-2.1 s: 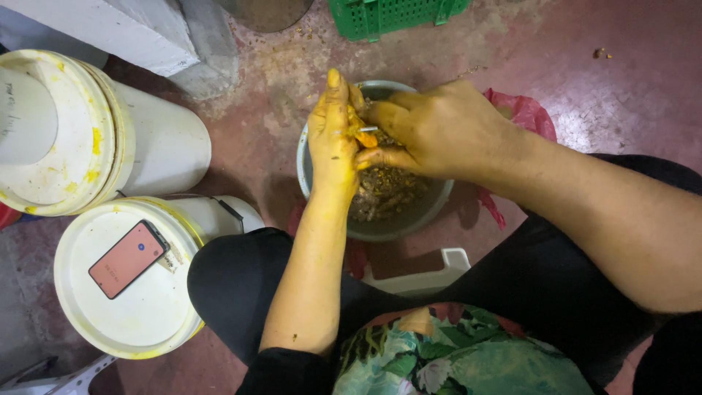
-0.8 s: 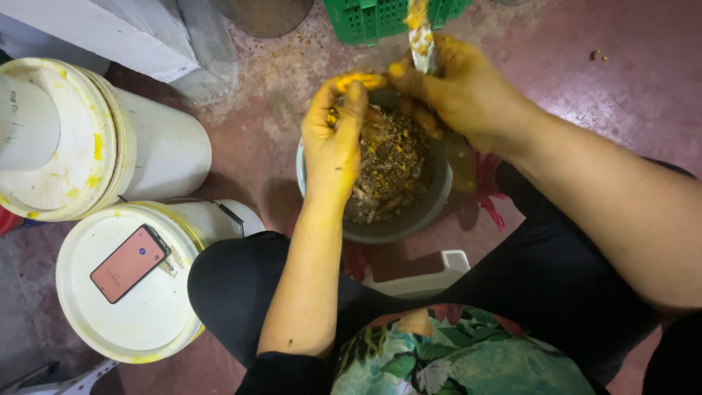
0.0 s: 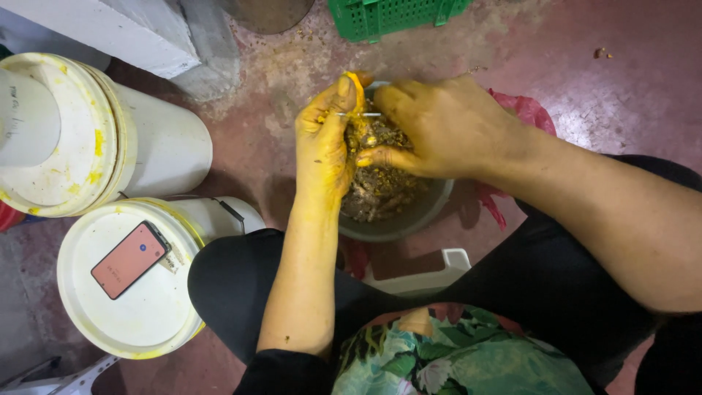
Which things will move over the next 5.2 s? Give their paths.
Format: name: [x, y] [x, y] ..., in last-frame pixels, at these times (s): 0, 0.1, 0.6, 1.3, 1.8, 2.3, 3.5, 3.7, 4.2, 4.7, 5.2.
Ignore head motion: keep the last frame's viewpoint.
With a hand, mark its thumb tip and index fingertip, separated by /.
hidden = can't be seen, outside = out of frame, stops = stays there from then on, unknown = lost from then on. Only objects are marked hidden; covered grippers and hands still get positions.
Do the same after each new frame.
knife with wooden handle: [371, 114] [370, 130] [370, 141] [371, 118] [371, 117] [371, 135] [374, 133] [376, 109] [375, 132] [378, 135] [381, 118]
left hand: [348, 88]/[363, 89] [346, 87]/[355, 121] [341, 83]/[356, 117] [344, 85]/[357, 68] [343, 88]/[362, 93] [342, 84]/[358, 69] [344, 91]/[354, 65] [347, 86]/[357, 62] [346, 85]/[353, 66] [354, 86]/[357, 68] [347, 82]/[357, 86]
right hand: [363, 159]/[388, 106] [366, 163]/[377, 114] [372, 155]/[390, 128] [363, 163]/[378, 103] [365, 150]/[377, 91] [380, 133]/[396, 118] [375, 142]/[396, 116] [366, 150]/[385, 83] [378, 142]/[395, 115] [384, 138]/[398, 114] [379, 151]/[397, 102]

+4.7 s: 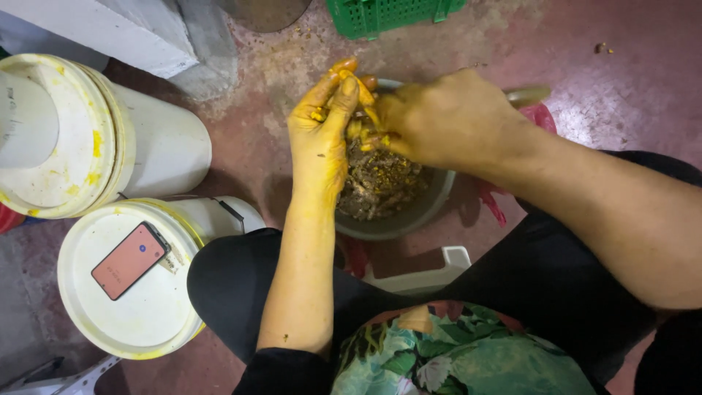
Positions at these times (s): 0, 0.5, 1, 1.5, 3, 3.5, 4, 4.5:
knife with wooden handle: [375, 133] [379, 115] [379, 118] [372, 131] [373, 136] [377, 127] [376, 129] [377, 115]
slender peeled turmeric root: [364, 97] [360, 96] [361, 101] [357, 100] [357, 104] [359, 100] [357, 103] [361, 114]
left hand: [350, 84]/[354, 65] [343, 80]/[354, 84] [342, 84]/[352, 62] [339, 84]/[348, 65] [348, 93]/[360, 66] [350, 92]/[360, 59] [347, 90]/[352, 61] [357, 91]/[356, 64]
right hand: [381, 136]/[396, 111] [377, 149]/[394, 99] [370, 144]/[374, 84] [388, 132]/[399, 116] [377, 144]/[383, 114] [370, 143]/[384, 108] [372, 141]/[391, 111] [370, 154]/[399, 102]

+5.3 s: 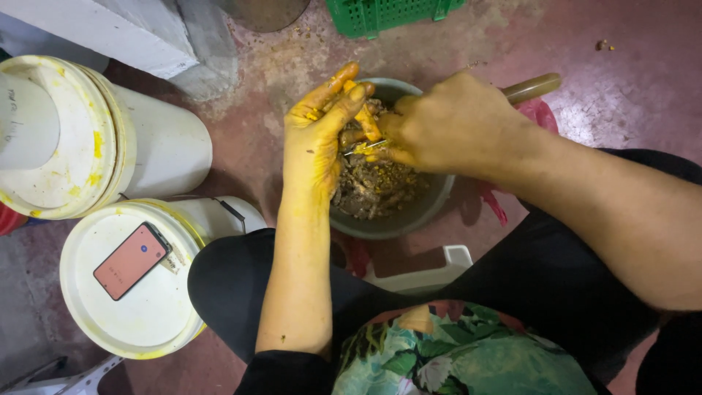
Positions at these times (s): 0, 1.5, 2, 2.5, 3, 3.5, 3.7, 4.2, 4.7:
knife with wooden handle: [375, 144] [415, 147] [418, 140] [419, 134] [414, 138] [414, 138] [415, 138] [401, 133] [402, 128]
slender peeled turmeric root: [364, 115] [368, 110] [365, 161] hidden hidden hidden hidden hidden hidden
left hand: [362, 92]/[355, 67] [370, 102]/[359, 85] [358, 150]/[359, 154] [272, 30]/[278, 26] [403, 196]/[382, 175] [349, 168]/[344, 149] [354, 170]/[355, 163] [381, 130]/[391, 120] [384, 141]/[389, 111]
right hand: [379, 153]/[409, 129] [406, 171]/[434, 150] [412, 174]/[446, 138] [424, 170]/[443, 133] [423, 170]/[432, 128] [422, 172]/[430, 140] [421, 169]/[431, 129] [420, 135]/[403, 122] [411, 160]/[396, 123]

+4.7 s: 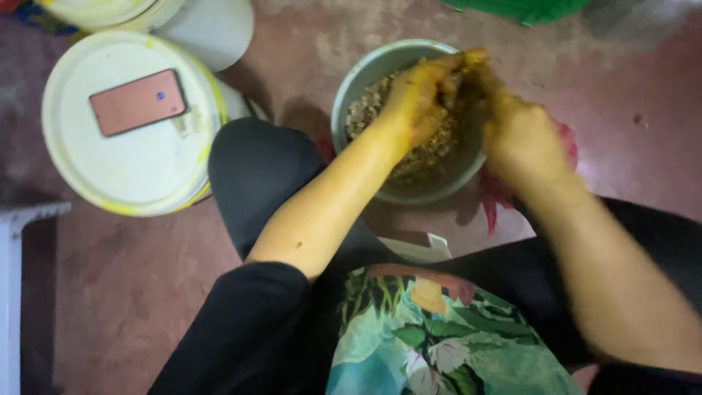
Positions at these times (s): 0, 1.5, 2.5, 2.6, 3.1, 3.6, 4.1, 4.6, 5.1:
knife with wooden handle: [486, 82] [420, 102] [421, 102] [419, 104] [438, 98] [432, 93] [448, 87] [453, 88] [453, 81]
stubby brown turmeric root: [461, 82] [418, 78] [420, 84] [419, 84] [428, 88] [434, 81] [449, 62] [455, 72] [453, 76]
left hand: [449, 95]/[469, 68] [384, 41]/[436, 58] [390, 52]/[437, 66] [389, 53]/[437, 67] [415, 53]/[444, 52] [413, 54]/[454, 56] [452, 49]/[455, 33] [451, 70]/[458, 63] [446, 80]/[455, 75]
right hand: [480, 116]/[480, 77] [426, 117]/[429, 81] [422, 117]/[425, 86] [420, 119]/[421, 93] [444, 104]/[448, 73] [440, 112]/[445, 81] [458, 106]/[470, 59] [463, 107]/[477, 54] [465, 101]/[471, 59]

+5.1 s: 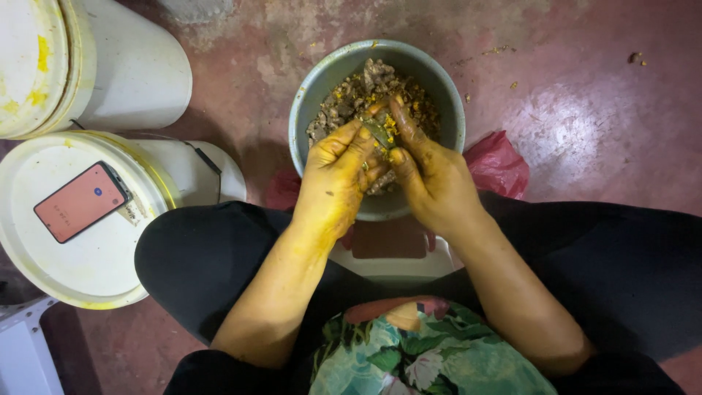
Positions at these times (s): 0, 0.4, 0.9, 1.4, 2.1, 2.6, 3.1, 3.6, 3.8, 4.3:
knife with wooden handle: [378, 133] [388, 131] [394, 113] [379, 137] [385, 156] [370, 146] [374, 137] [379, 132] [385, 123] [406, 128]
stubby brown turmeric root: [380, 123] [383, 129] [373, 128] [379, 118] [374, 123] [373, 124] [379, 124] [386, 126] [391, 132] [396, 139]
left hand: [373, 131]/[383, 119] [382, 130]/[387, 108] [366, 124]/[370, 104] [360, 116]/[369, 96] [368, 120]/[372, 109] [365, 117]/[372, 107] [373, 129]/[377, 120] [375, 137]/[379, 131] [384, 131]/[390, 124] [393, 136]/[392, 121]
right hand: [398, 152]/[392, 105] [404, 143]/[396, 101] [405, 138]/[389, 143] [390, 158]/[401, 100] [397, 167]/[391, 120] [387, 166]/[387, 122] [393, 158]/[396, 110] [398, 155]/[401, 106] [401, 148]/[399, 105] [419, 133]/[404, 144]

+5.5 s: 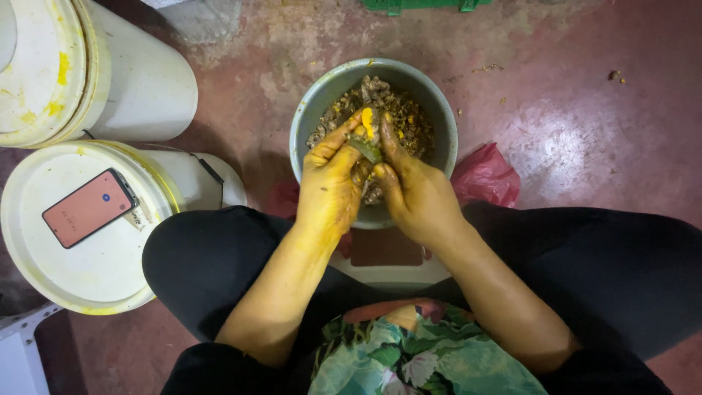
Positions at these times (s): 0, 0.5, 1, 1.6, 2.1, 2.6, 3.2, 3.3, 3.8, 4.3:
knife with wooden handle: [367, 150] [370, 154] [373, 147] [405, 148] [375, 146] [372, 143] [373, 149] [372, 154] [378, 151] [376, 156]
stubby brown turmeric root: [370, 125] [375, 132] [380, 139] [392, 155] [362, 122] [368, 125] [373, 136] [372, 139] [375, 165] [378, 141]
left hand: [364, 135]/[363, 119] [366, 135]/[371, 127] [372, 145]/[379, 144] [397, 159]/[395, 151] [357, 122]/[358, 115] [371, 128]/[370, 121] [369, 151]/[374, 153] [371, 155]/[381, 151] [372, 161]/[387, 157] [378, 173]/[383, 169]
right hand: [383, 170]/[382, 126] [389, 170]/[388, 131] [395, 169]/[387, 120] [399, 134]/[394, 120] [385, 163]/[384, 114] [381, 165]/[383, 120] [385, 168]/[380, 131] [386, 172]/[380, 130] [390, 173]/[381, 133] [391, 174]/[386, 123]

